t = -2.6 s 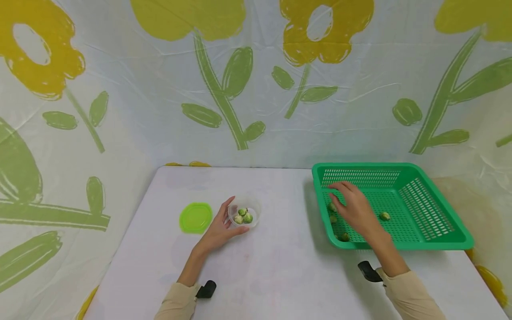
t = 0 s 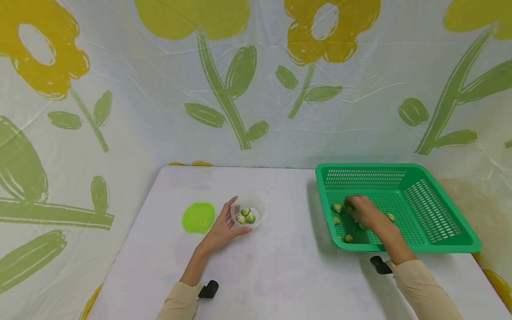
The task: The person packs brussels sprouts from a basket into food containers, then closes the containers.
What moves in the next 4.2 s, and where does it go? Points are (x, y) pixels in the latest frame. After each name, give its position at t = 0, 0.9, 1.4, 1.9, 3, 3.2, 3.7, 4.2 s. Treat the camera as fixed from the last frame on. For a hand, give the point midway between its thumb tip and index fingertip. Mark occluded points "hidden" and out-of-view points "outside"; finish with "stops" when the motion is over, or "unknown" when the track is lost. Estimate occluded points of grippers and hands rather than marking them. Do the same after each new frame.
small green brussels sprout: (348, 209) (348, 197) (343, 194) (335, 191) (293, 190) (286, 192) (268, 196) (257, 202)
right hand: (348, 211) (346, 202) (342, 197) (333, 194) (292, 194) (284, 195) (267, 199) (255, 205)

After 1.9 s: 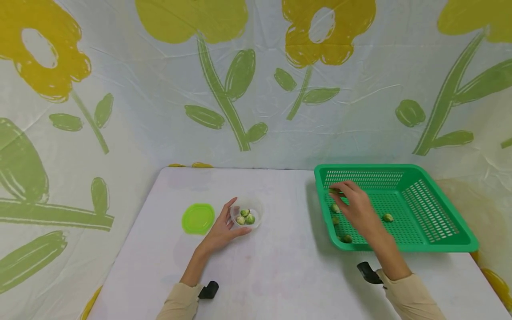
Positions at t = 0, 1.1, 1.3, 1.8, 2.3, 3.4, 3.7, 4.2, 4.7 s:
small green brussels sprout: (334, 191) (291, 191) (285, 192) (268, 196) (256, 203) (249, 209) (249, 210) hidden hidden
right hand: (332, 194) (290, 195) (283, 196) (267, 200) (254, 206) (248, 212) stops

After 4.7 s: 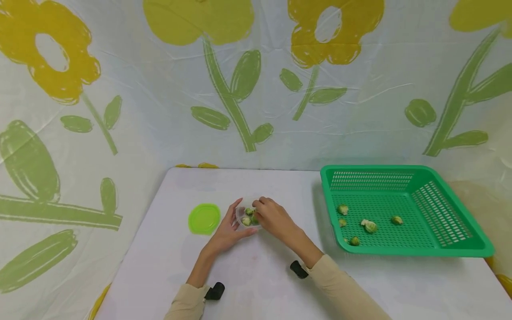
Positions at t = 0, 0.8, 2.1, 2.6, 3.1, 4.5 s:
right hand: (255, 212) (275, 205) (325, 202) (341, 210) (349, 221) (353, 245)

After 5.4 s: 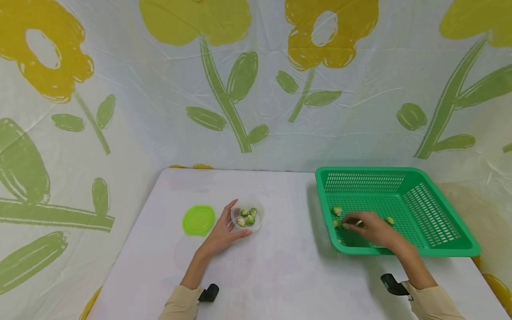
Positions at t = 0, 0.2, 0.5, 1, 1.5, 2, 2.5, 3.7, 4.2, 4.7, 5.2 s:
small green brussels sprout: (346, 226) (346, 219) (345, 209) (340, 198) (325, 195) (304, 194) (287, 194) (252, 206) (245, 212) stops
right hand: (344, 228) (345, 220) (346, 212) (342, 202) (327, 197) (307, 197) (288, 197) (253, 207) (245, 212) stops

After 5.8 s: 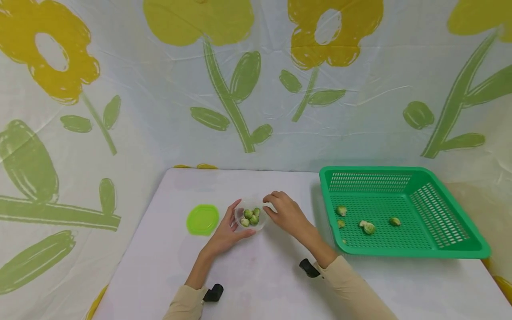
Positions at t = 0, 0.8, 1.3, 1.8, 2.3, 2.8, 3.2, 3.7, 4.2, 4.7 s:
large brussels sprout with pale stem: (368, 228) (368, 228) (368, 228) (368, 228) (368, 228) (368, 228) (368, 228) (366, 226) (364, 217) (359, 206)
right hand: (264, 207) (298, 195) (322, 192) (343, 197) (355, 206) (361, 215) (362, 222) (363, 224) (359, 217) (354, 204)

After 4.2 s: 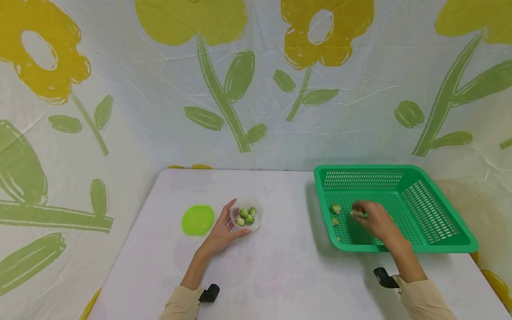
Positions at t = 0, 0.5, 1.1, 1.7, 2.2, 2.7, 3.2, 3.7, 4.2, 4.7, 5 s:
large brussels sprout with pale stem: (358, 214) (353, 204) (339, 193) (319, 192) (294, 194) (272, 199) (257, 204) (251, 208) stops
right hand: (353, 215) (348, 202) (336, 192) (317, 192) (291, 193) (270, 199) (253, 204) (247, 208) (245, 209) (245, 207) (249, 207)

